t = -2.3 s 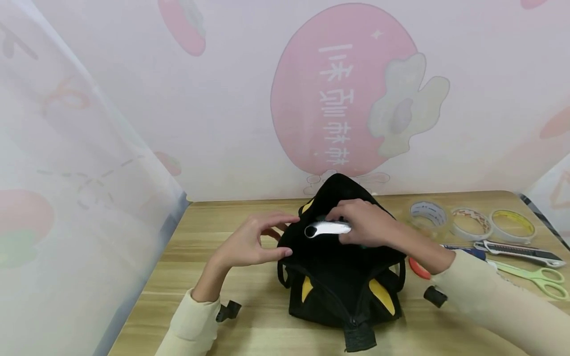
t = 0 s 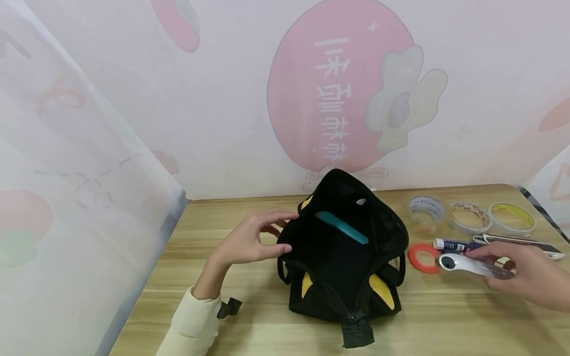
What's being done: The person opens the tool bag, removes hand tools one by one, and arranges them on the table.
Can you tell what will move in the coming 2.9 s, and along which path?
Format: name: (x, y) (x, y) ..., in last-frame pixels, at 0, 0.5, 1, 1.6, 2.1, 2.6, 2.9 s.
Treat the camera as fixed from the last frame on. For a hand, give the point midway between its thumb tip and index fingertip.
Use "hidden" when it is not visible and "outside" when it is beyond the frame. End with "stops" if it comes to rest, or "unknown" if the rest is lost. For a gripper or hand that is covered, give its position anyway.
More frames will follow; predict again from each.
right hand: (461, 267) (470, 273) (470, 272) (460, 260) (432, 236) (403, 218) (384, 210)

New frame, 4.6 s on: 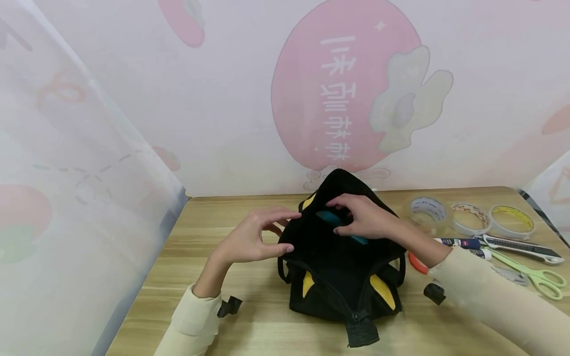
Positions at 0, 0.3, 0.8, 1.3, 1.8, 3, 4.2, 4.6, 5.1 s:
teal utility knife: (339, 223) (339, 223) (336, 223) (332, 237) (330, 245) (351, 216) (448, 249) (471, 272) (479, 290)
right hand: (319, 217) (318, 223) (318, 231) (316, 239) (318, 243) (341, 217) (432, 250) (455, 273) (463, 290)

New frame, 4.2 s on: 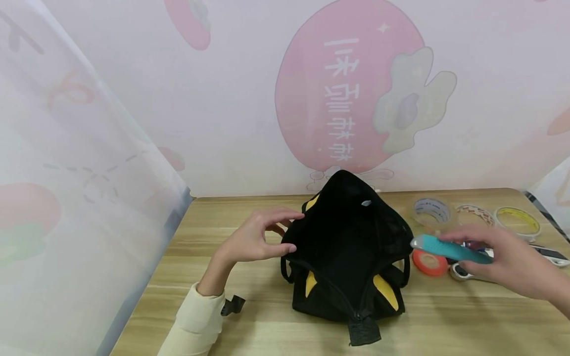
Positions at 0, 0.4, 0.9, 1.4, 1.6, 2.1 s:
teal utility knife: (452, 250) (475, 273) (483, 291) stops
right hand: (435, 251) (459, 274) (467, 291) (472, 291) (466, 289) (463, 281)

